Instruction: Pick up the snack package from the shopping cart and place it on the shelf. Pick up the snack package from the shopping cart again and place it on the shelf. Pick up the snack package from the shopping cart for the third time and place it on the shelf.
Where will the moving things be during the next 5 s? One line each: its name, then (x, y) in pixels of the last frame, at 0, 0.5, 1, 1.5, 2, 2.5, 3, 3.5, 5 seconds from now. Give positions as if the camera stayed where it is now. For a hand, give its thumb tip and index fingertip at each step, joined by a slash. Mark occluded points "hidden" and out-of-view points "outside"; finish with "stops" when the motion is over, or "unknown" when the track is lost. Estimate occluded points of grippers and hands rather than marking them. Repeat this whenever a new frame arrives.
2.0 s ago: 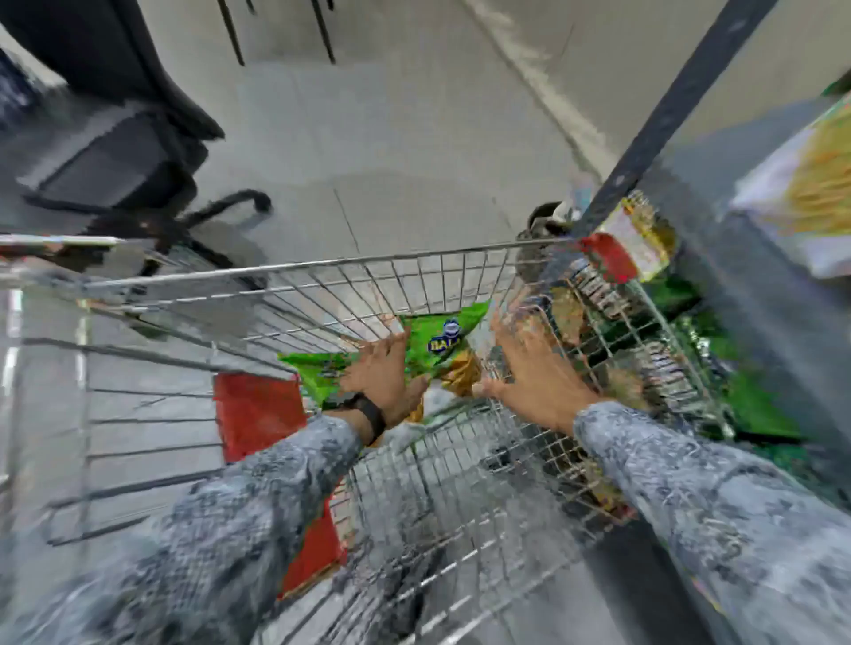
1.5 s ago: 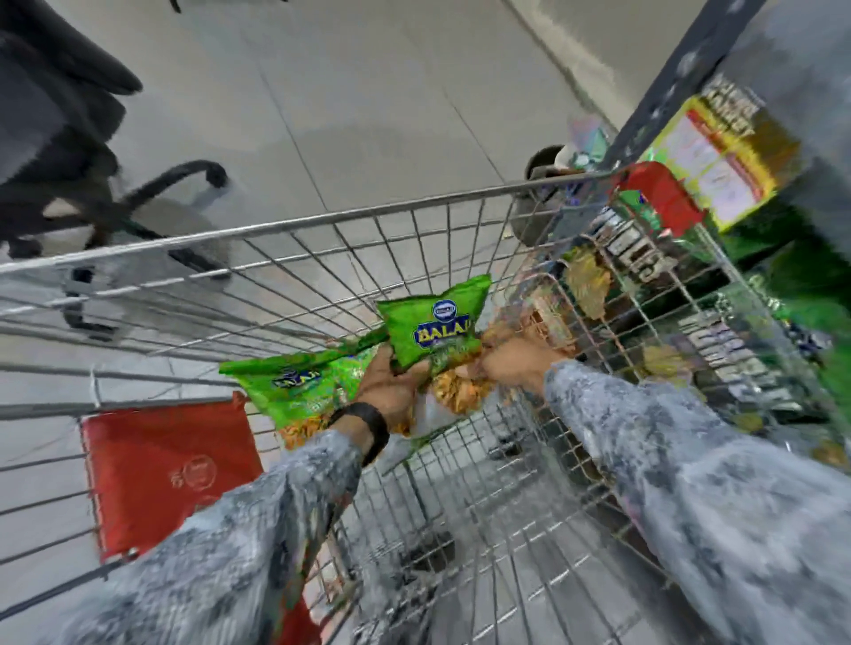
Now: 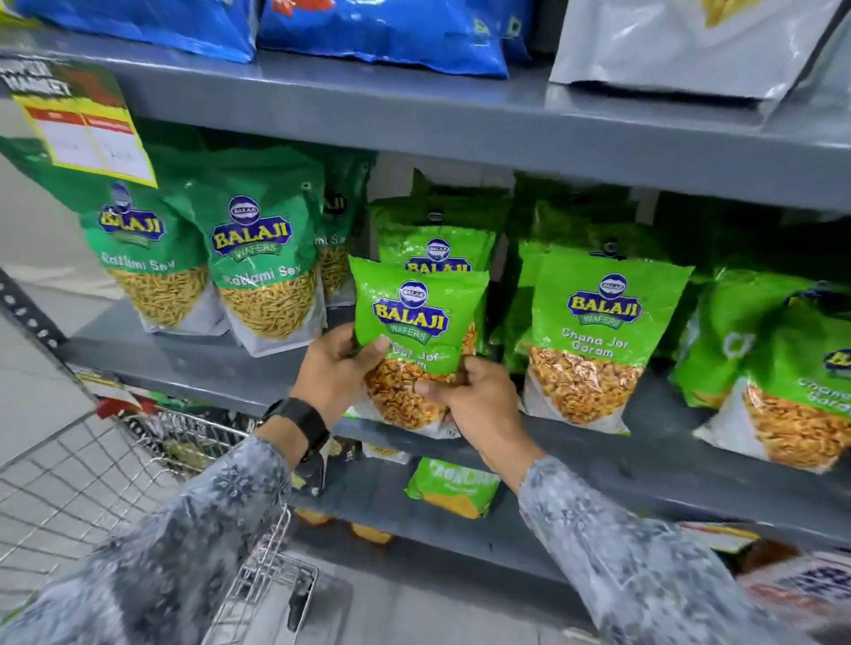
green Balaji Chana Jor Garam packet: hidden hidden outside outside outside (529, 393) (589, 386) (594, 381) hidden
left hand: (383, 347)/(388, 337) (103, 352)/(99, 311) outside outside outside (485, 393)/(483, 389) (543, 374)/(520, 363) (216, 324)/(194, 261) outside
right hand: (413, 391)/(432, 383) (192, 368)/(201, 283) (5, 636)/(42, 561) outside/(84, 643) (27, 538)/(44, 526) (567, 402)/(586, 414) (612, 399)/(621, 403) (304, 318)/(287, 237) (48, 593)/(67, 591)

